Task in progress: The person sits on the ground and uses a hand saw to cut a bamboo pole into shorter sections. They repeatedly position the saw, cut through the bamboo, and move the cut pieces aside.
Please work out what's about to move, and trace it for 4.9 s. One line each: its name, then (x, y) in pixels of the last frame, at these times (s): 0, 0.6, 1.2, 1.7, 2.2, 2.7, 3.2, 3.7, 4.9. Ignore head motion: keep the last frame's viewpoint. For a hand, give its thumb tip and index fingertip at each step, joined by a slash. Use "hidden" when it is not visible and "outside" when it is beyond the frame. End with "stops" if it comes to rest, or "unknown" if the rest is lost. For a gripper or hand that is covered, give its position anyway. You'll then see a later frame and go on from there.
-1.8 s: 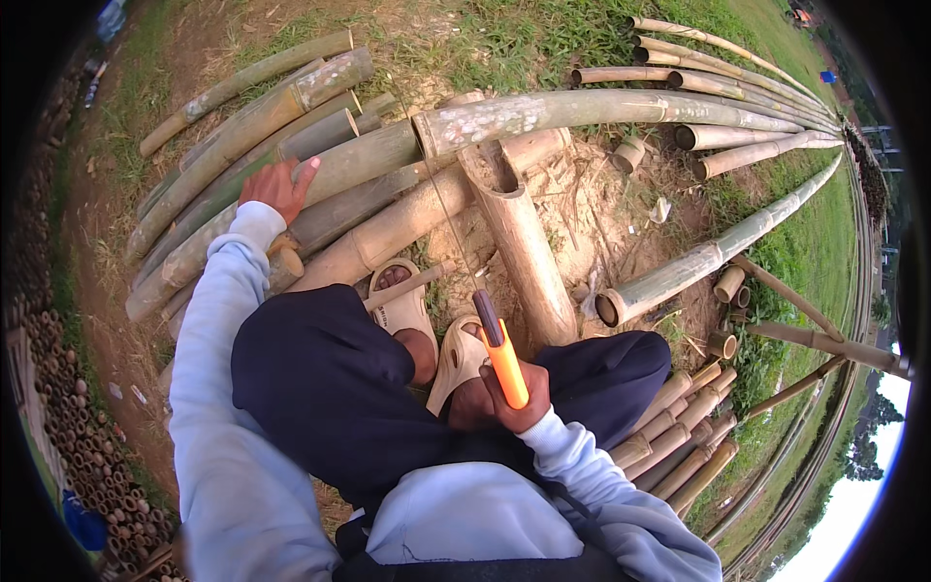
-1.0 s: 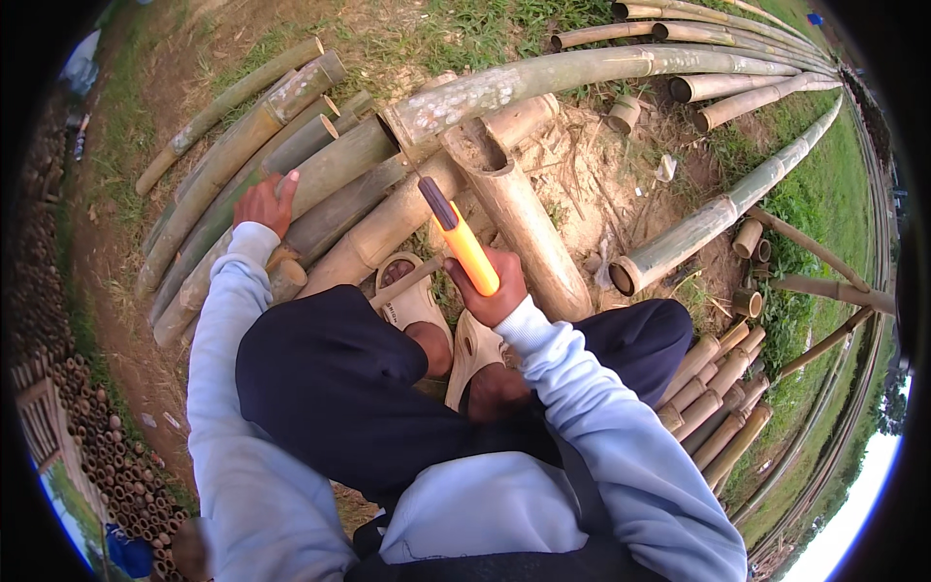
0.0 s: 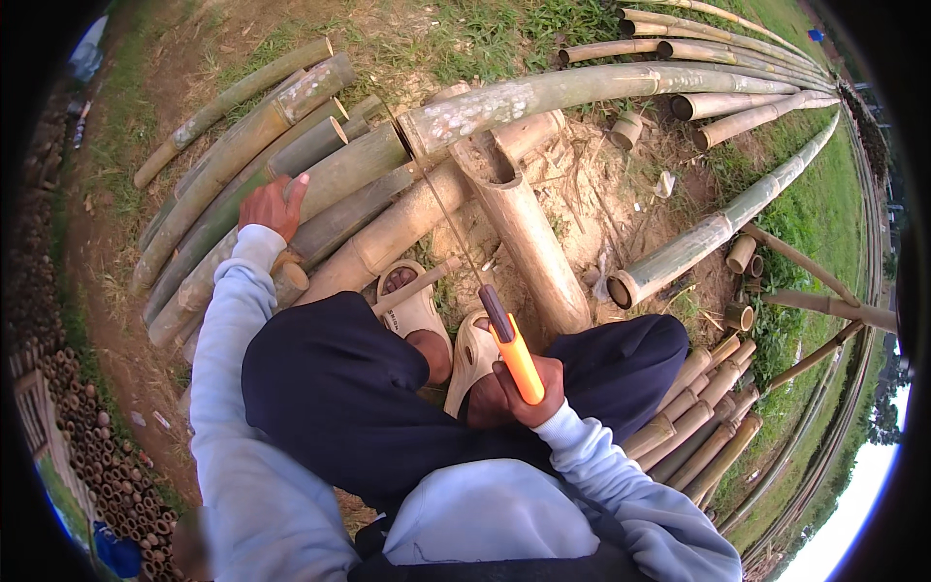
hand saw with orange handle: (484, 295) (455, 228) (439, 187) (435, 181) (438, 189) (447, 206) (444, 189) (454, 212) (513, 306)
right hand: (496, 366)/(497, 357) (463, 297)/(474, 300) (444, 253)/(461, 265) (436, 242)/(454, 251) (444, 250)/(455, 254) (453, 270)/(466, 273) (452, 258)/(465, 263) (460, 276)/(470, 279) (511, 366)/(515, 360)

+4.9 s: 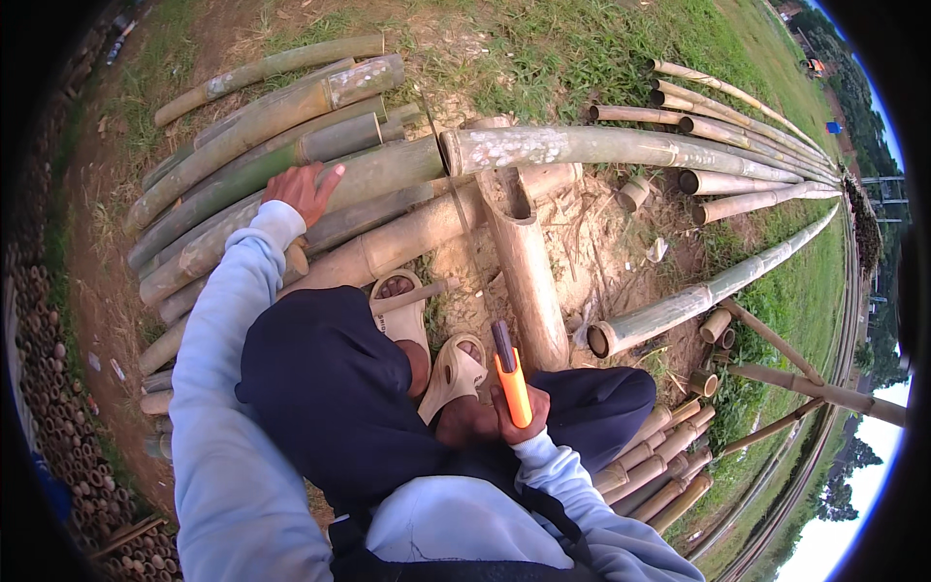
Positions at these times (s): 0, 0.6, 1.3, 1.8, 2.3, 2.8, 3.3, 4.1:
hand saw with orange handle: (500, 335) (465, 200) (513, 375) (488, 252) (466, 219) (476, 274) (485, 304) (480, 311)
right hand: (489, 391)/(494, 386) (468, 278)/(477, 286) (506, 434)/(509, 428) (490, 348)/(495, 344) (463, 294)/(471, 290) (469, 350)/(476, 341) (482, 382)/(488, 371) (472, 355)/(474, 343)

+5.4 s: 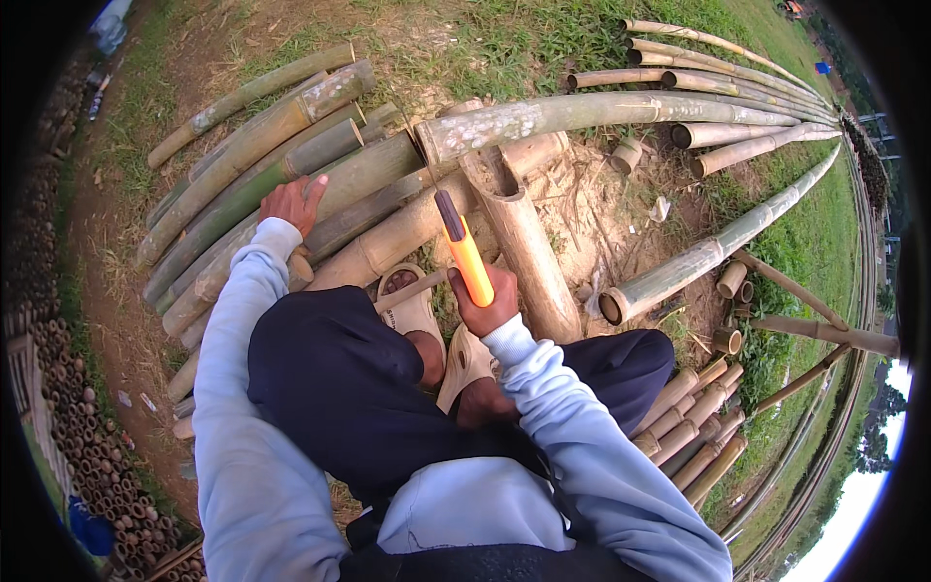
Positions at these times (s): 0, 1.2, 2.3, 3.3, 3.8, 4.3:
hand saw with orange handle: (449, 215) (485, 310) (640, 239) (750, 301) (715, 367) (688, 377)
short gray-green bamboo section: (294, 202) (289, 246) (239, 340) (237, 321) hidden hidden
left hand: (322, 179)/(302, 184) (312, 215)/(295, 215) (240, 317)/(234, 314) (264, 278)/(253, 257) (461, 189)/(438, 176) (509, 126)/(497, 75)
right hand: (452, 275)/(462, 277) (500, 378)/(506, 373) (630, 336)/(626, 338) (709, 357)/(705, 359) (674, 387)/(688, 387) (642, 403)/(655, 399)

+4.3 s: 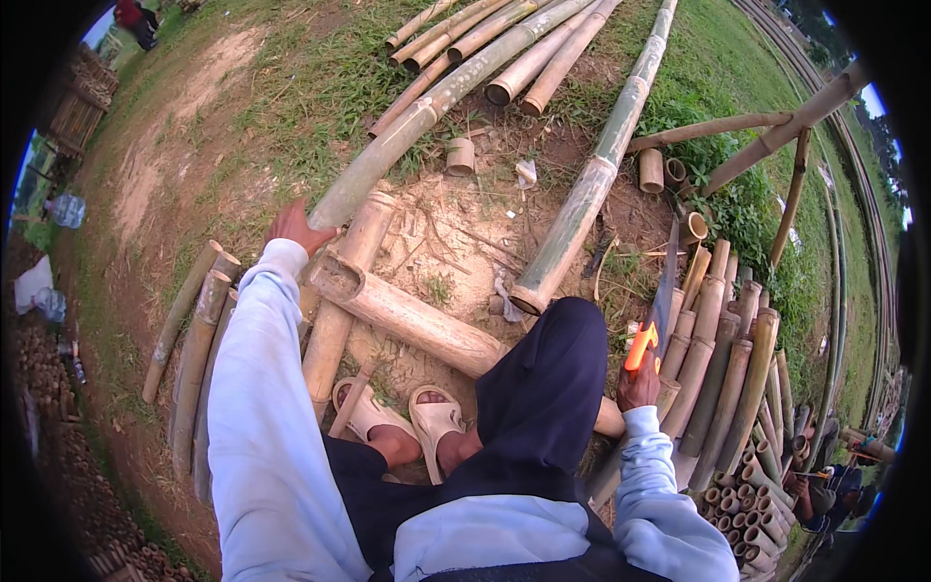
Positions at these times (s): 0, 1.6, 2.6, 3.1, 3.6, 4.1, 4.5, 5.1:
hand saw with orange handle: (659, 306) (619, 278) hidden hidden hidden hidden hidden hidden
long green bamboo pole with white blotches: (429, 109) (367, 188) (328, 226) stops
thin tan bamboo measuring stick: (348, 407) (348, 407) (332, 436) (281, 416) (258, 422) (243, 380) (241, 348) (242, 361)
left hand: (328, 233)/(295, 201) (244, 444)/(223, 416) (341, 439)/(328, 432) (298, 389)/(262, 373) (308, 392)/(285, 356) (281, 365)/(252, 346) (267, 332)/(248, 318) (267, 331)/(248, 322)
right hand: (627, 362)/(638, 350) (592, 395)/(591, 382) (636, 286)/(629, 261) (451, 250)/(433, 206) (327, 357)/(273, 355) (331, 286)/(292, 275) (309, 245)/(274, 234) (311, 263)/(277, 249)

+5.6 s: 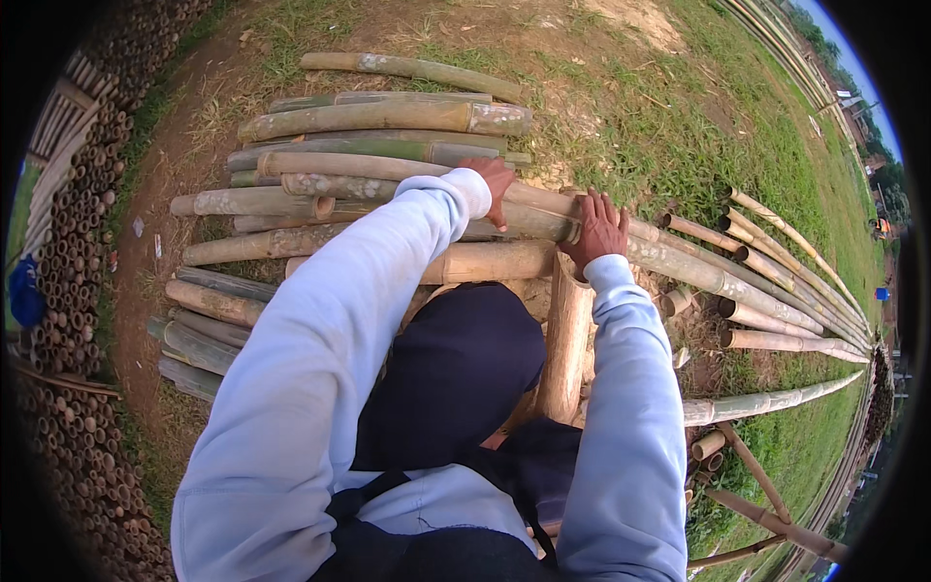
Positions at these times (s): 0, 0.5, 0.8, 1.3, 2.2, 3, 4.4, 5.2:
long green bamboo pole with white blotches: (640, 252) (640, 252) (640, 252) (640, 252) (681, 267) (636, 259) (630, 258) (604, 250)
thin tan bamboo measuring stick: (458, 180) (446, 191) (449, 190) (466, 199) (493, 207) (465, 198) (429, 191) (402, 200)
left hand: (499, 230)/(501, 185) (499, 238)/(503, 203) (511, 245)/(508, 206) (502, 245)/(495, 206) (478, 236)/(473, 200) (525, 251)/(528, 213) (480, 239)/(476, 207) (490, 237)/(495, 190)
right hand: (563, 245)/(582, 195) (562, 247)/(569, 206) (559, 250)/(567, 208) (556, 241)/(565, 198) (538, 256)/(557, 197) (541, 488)/(556, 481) (551, 504)/(563, 498) (521, 254)/(534, 209)

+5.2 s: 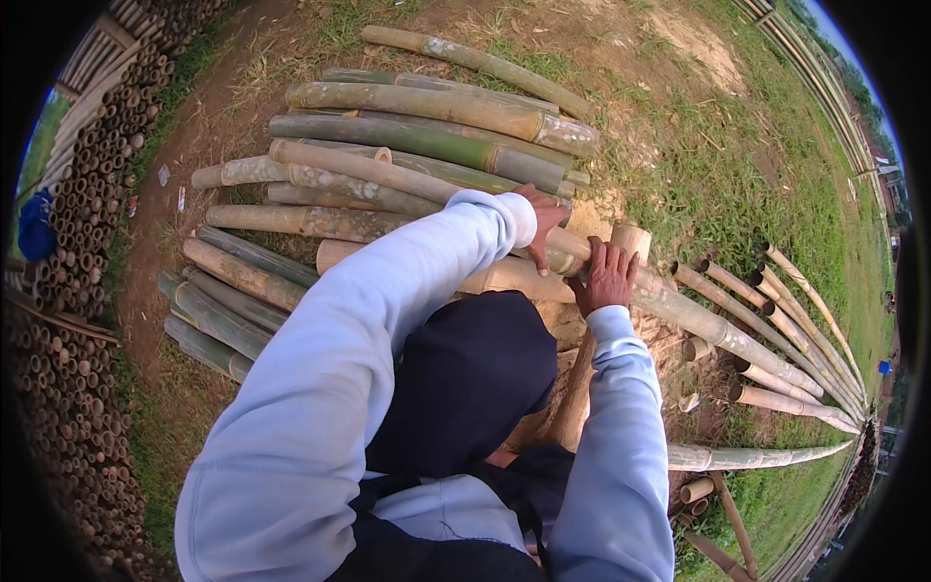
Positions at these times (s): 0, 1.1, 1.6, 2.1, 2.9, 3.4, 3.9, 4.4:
hand saw with orange handle: hidden hidden hidden hidden hidden (630, 495) (624, 507) (681, 542)
long green bamboo pole with white blotches: (652, 294) (652, 300) (652, 297) (662, 304) (668, 304) (675, 307) stops
thin tan bamboo measuring stick: (458, 196) (477, 209) (468, 204) (466, 207) (469, 198) (475, 201) stops
left hand: (544, 256)/(559, 208) (477, 94)/(467, 73) (555, 284)/(553, 248) (551, 278)/(554, 249) (492, 249)/(506, 216) (480, 240)/(504, 185) (484, 241)/(503, 203) (486, 246)/(497, 196)
right hand: (570, 279)/(593, 238) (571, 285)/(593, 241) (569, 285)/(594, 239) (597, 285)/(605, 248) (556, 316)/(599, 263) (549, 517)/(557, 515) (534, 517)/(537, 515) (611, 578)/(623, 574)

